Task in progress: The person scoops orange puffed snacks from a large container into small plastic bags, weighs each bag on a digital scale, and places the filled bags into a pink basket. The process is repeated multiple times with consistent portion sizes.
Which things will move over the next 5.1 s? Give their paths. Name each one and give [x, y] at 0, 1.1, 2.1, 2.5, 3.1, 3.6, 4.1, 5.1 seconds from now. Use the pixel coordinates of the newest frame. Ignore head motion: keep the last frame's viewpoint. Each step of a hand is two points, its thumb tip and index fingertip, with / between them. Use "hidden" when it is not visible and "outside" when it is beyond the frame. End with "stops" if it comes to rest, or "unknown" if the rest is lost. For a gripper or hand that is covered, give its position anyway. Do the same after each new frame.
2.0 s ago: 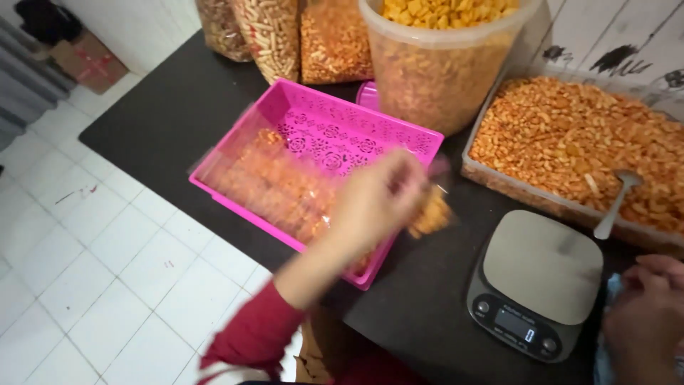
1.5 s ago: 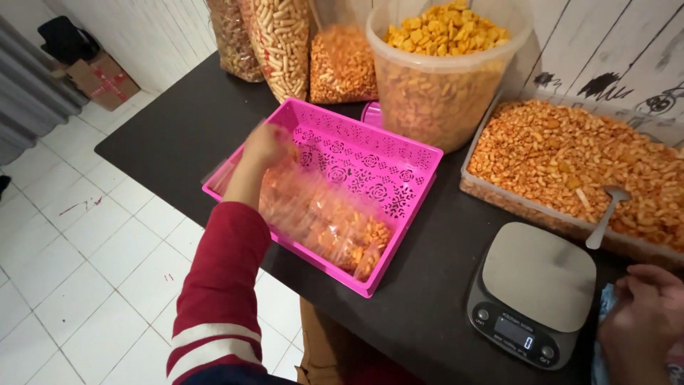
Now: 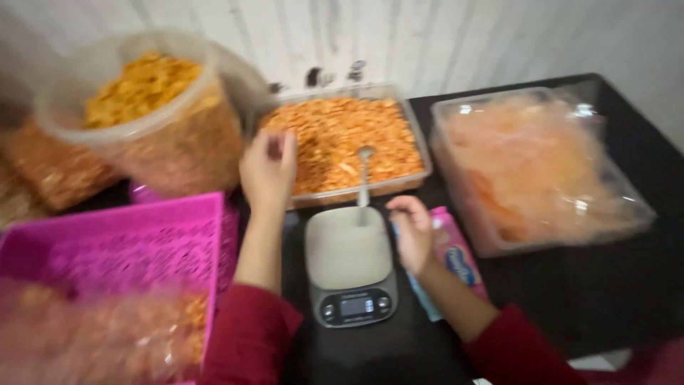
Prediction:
small clear zip bag for snacks: hidden hidden [303, 141] [306, 151] [289, 147] stops
metal spoon: [364, 174] [364, 174] [364, 174] [364, 174] [360, 176] [374, 96] [361, 110] [364, 107]
left hand: [291, 136]/[284, 150] [288, 179]/[290, 176] [304, 140]/[301, 141] [312, 157]/[302, 148] [311, 144]/[286, 119] [306, 143]/[280, 122] stops
right hand: [395, 214]/[390, 203] [553, 215]/[531, 186] [314, 140]/[309, 123] [307, 153]/[302, 151] [367, 164]/[352, 166] [361, 115]/[365, 119] [365, 102]/[362, 114] [378, 98]/[373, 102]

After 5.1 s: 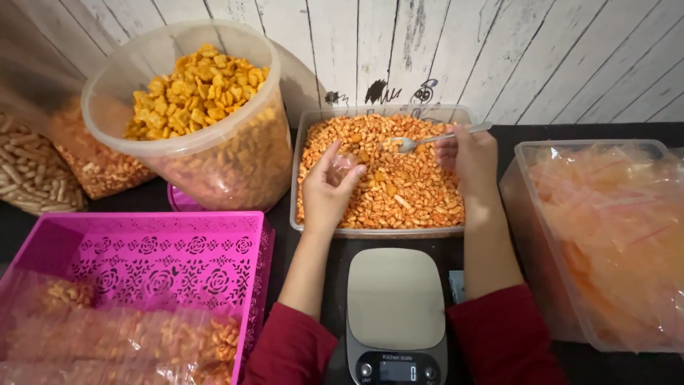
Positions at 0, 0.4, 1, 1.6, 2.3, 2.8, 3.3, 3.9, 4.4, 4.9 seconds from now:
small clear zip bag for snacks: [342, 169] [352, 171] [341, 172] [339, 172] [338, 170] [349, 175] [333, 171] [328, 172] [349, 170] [331, 171]
metal spoon: [438, 137] [423, 136] [420, 130] [405, 148] [409, 142] [414, 139] [430, 132] [403, 148] [420, 132] [419, 125]
left hand: [364, 170]/[338, 143] [382, 180]/[350, 144] [369, 172]/[338, 145] [364, 166]/[337, 142] [362, 168]/[334, 144] [373, 179]/[345, 148] [358, 165]/[331, 142] [354, 163]/[328, 142] [373, 177]/[342, 147] [354, 162]/[325, 141]
right hand: [455, 128]/[447, 131] [449, 116]/[441, 124] [444, 116]/[434, 121] [424, 137]/[417, 140] [427, 134]/[419, 135] [431, 123]/[423, 129] [449, 121]/[440, 124] [424, 137]/[412, 139] [446, 119]/[432, 122] [446, 116]/[433, 116]

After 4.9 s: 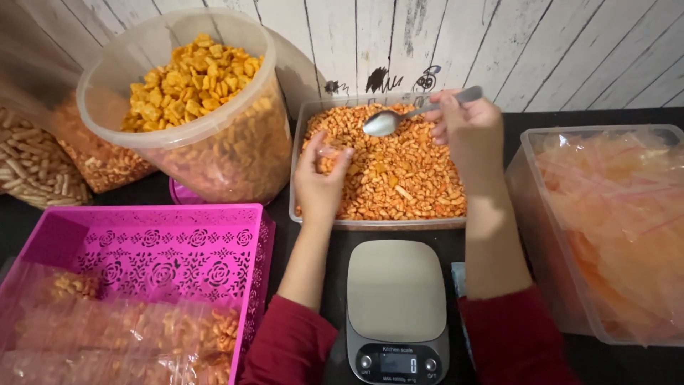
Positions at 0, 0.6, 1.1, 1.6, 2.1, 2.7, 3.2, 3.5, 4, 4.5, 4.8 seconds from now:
small clear zip bag for snacks: [329, 160] [323, 160] [335, 160] [342, 159] [375, 211] [398, 295] [394, 293] [394, 293] [396, 295] [267, 312] [77, 269]
metal spoon: [418, 110] [397, 139] [402, 118] [421, 106] [430, 186] [434, 195] stops
left hand: [353, 151]/[323, 129] [342, 147]/[315, 130] [361, 156]/[328, 132] [342, 151]/[334, 126] [384, 182]/[380, 176] [379, 270]/[376, 267] [334, 242]/[338, 246] [337, 243]/[340, 248] [391, 273]/[383, 264] [251, 311]/[273, 272] [67, 269]/[80, 268]
right hand: [447, 101]/[433, 101] [423, 125]/[410, 128] [431, 98]/[421, 105] [446, 104]/[434, 99] [419, 219]/[430, 197] [418, 267]/[416, 261] [440, 256]/[431, 250] [442, 255]/[433, 251] [447, 252]/[440, 248] [458, 240]/[450, 236] [455, 239]/[448, 236]

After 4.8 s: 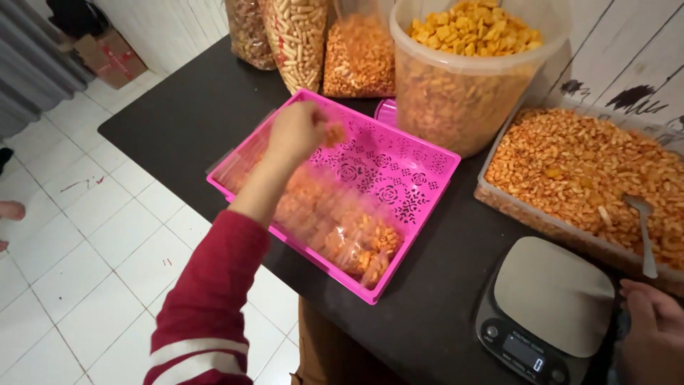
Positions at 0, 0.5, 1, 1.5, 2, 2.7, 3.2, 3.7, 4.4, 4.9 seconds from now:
small clear zip bag for snacks: [330, 133] [300, 147] [305, 150] stops
left hand: [318, 130]/[324, 134] [280, 143]/[281, 142] [310, 151]/[298, 144] [319, 109]/[300, 100] [601, 177]/[603, 158] [530, 181]/[534, 180] stops
right hand: [638, 289]/[627, 283] [636, 281]/[630, 280] [634, 288]/[625, 282] [635, 291]/[627, 283] [611, 281]/[605, 276] outside outside outside outside outside

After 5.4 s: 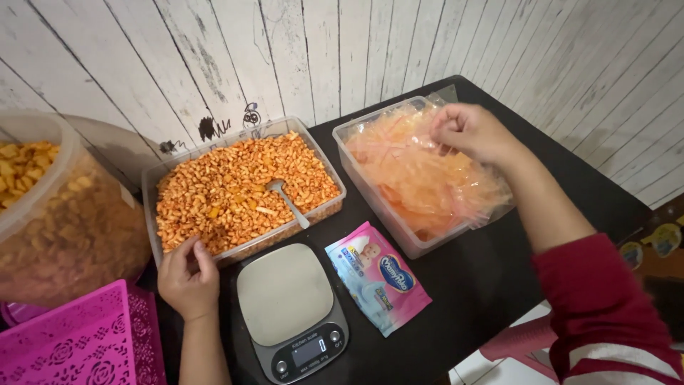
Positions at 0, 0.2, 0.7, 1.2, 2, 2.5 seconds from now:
small empty clear plastic bag: hidden hidden hidden [423, 176] [311, 195] [225, 210]
left hand: [194, 243]/[195, 238] [198, 241]/[200, 238] [204, 240]/[207, 238] [205, 241]/[208, 239] [212, 224]/[213, 218] [216, 197]/[216, 192]
right hand: [431, 135]/[433, 137] [397, 135]/[397, 124] [411, 112]/[412, 102] [414, 173]/[419, 168] [316, 169]/[304, 164] [218, 193]/[206, 162]

